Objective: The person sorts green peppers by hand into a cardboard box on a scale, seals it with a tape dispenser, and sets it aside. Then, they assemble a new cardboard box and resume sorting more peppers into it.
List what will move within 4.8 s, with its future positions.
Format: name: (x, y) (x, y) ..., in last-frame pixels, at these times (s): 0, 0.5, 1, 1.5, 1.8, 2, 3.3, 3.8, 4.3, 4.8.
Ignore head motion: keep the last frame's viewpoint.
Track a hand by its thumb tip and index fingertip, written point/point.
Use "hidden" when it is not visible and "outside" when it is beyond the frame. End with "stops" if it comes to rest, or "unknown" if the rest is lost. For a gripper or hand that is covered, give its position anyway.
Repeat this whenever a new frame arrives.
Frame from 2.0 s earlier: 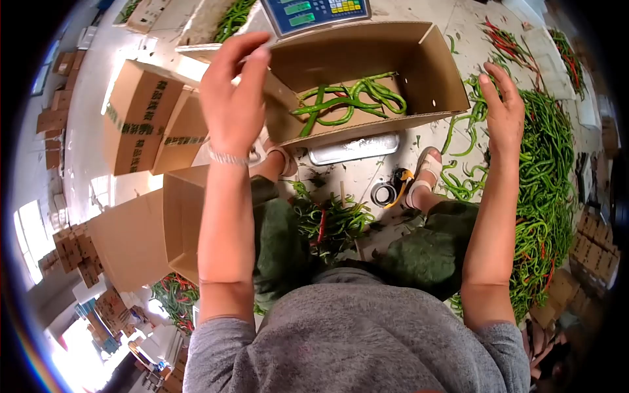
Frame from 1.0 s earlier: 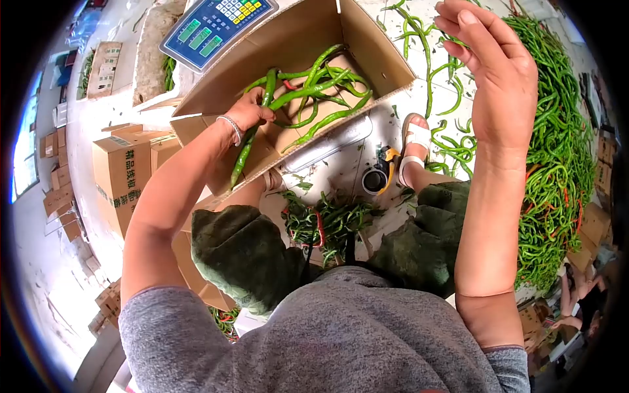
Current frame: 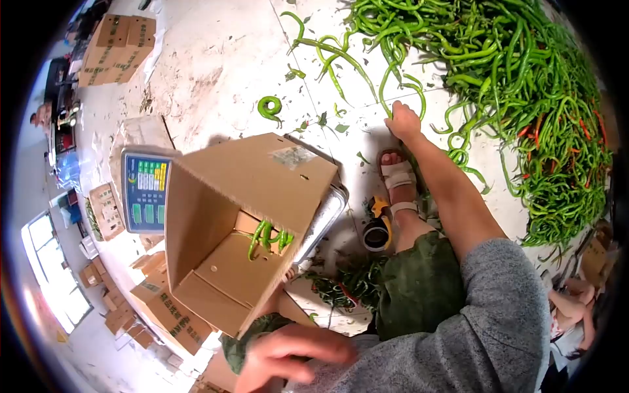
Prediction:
handful of long green peppers: (352, 67) (333, 50) (317, 48) (313, 52) (305, 20) (272, 49) (104, 82) hidden hidden hidden
coiled green pepper: (269, 108) (269, 108) (269, 108) (269, 108) (269, 108) (269, 108) (132, 101) hidden hidden hidden
bunch of long green peppers: hidden hidden hidden hidden hidden hidden hidden (437, 108) (420, 104) (462, 169)
left hand: (302, 371)/(339, 350) (334, 235)/(347, 212) (354, 225)/(362, 213) (348, 218)/(356, 209) (340, 220)/(349, 210) (335, 221)/(346, 211) (332, 255)/(341, 240) (380, 276)/(383, 265) (395, 234)/(399, 223) (398, 216)/(400, 210)
right hand: (387, 118)/(397, 110) (358, 65)/(361, 57) (347, 42)/(337, 37) (325, 71)/(334, 66) (308, 44)/(310, 39) (297, 41)/(291, 39) (153, 94)/(155, 79) (256, 341)/(244, 330) (419, 112)/(425, 106) (474, 180)/(475, 170)

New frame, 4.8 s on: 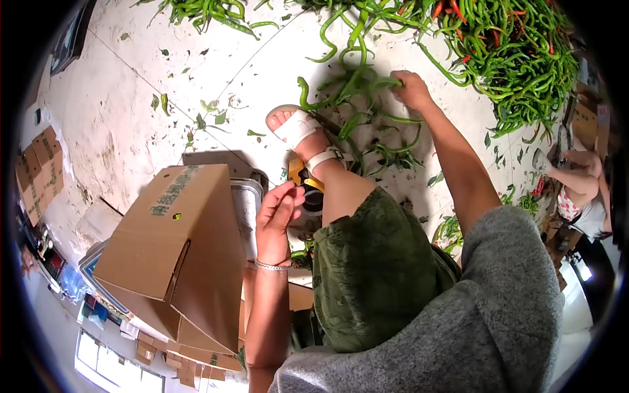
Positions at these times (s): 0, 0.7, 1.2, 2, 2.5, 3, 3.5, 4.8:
bunch of long green peppers: (374, 84) (398, 86) (338, 91) (219, 168) (244, 153) (240, 151) (251, 151) (245, 138)
left hand: (285, 197)/(290, 185) (280, 179)/(285, 167) (281, 181)/(285, 169) (233, 160)/(236, 161) (262, 154)/(260, 152) (256, 154)/(253, 148) (259, 153)/(258, 145) (255, 138)/(256, 134)
right hand: (395, 90)/(392, 78) (400, 116)/(400, 104) (351, 114)/(355, 96) (304, 107)/(305, 103) (310, 112)/(316, 107) (319, 114)/(318, 102) (370, 86)/(378, 77) (283, 82)/(289, 81)

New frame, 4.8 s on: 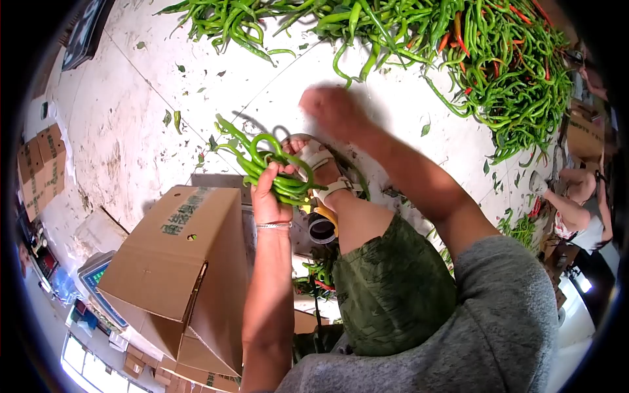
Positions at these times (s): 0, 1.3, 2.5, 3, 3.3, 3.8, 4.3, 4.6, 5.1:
bunch of long green peppers: (267, 165) (264, 167) (268, 174) (270, 174) (271, 175) (192, 159) (127, 368) (123, 384) (179, 293)
pair of curved green peppers: hidden (395, 56) (411, 63) (399, 126) (360, 148) (338, 356) hidden hidden hidden
left hand: (275, 165)/(276, 161) (269, 176)/(271, 164) (269, 188)/(274, 175) (270, 187)/(276, 174) (270, 185)/(275, 169) (209, 351)/(180, 294) outside outside outside
right hand: (305, 113)/(310, 112) (369, 54)/(395, 43) (408, 65)/(400, 47) (404, 130)/(389, 115) (389, 156)/(359, 147) (377, 345)/(302, 318) unknown

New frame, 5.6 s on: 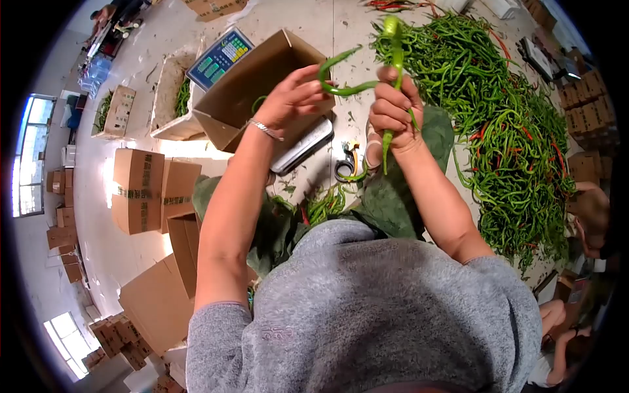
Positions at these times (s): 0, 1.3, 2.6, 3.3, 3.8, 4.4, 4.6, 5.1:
open cardboard box: (258, 93) (258, 93) (258, 93) (258, 93) (273, 105) stops
single long green pepper: hidden (350, 178) (306, 38) hidden hidden hidden hidden hidden
left hand: (313, 79)/(319, 73) (229, 154)/(226, 146) (221, 166)/(220, 161) (307, 185)/(312, 180) (318, 178)/(324, 175) (320, 183)/(323, 180) stops
right hand: (410, 78)/(397, 75) (403, 188)/(404, 189) (335, 45)/(331, 34) (300, 38)/(308, 25) (312, 59)/(321, 54) (316, 61)/(322, 56) stops

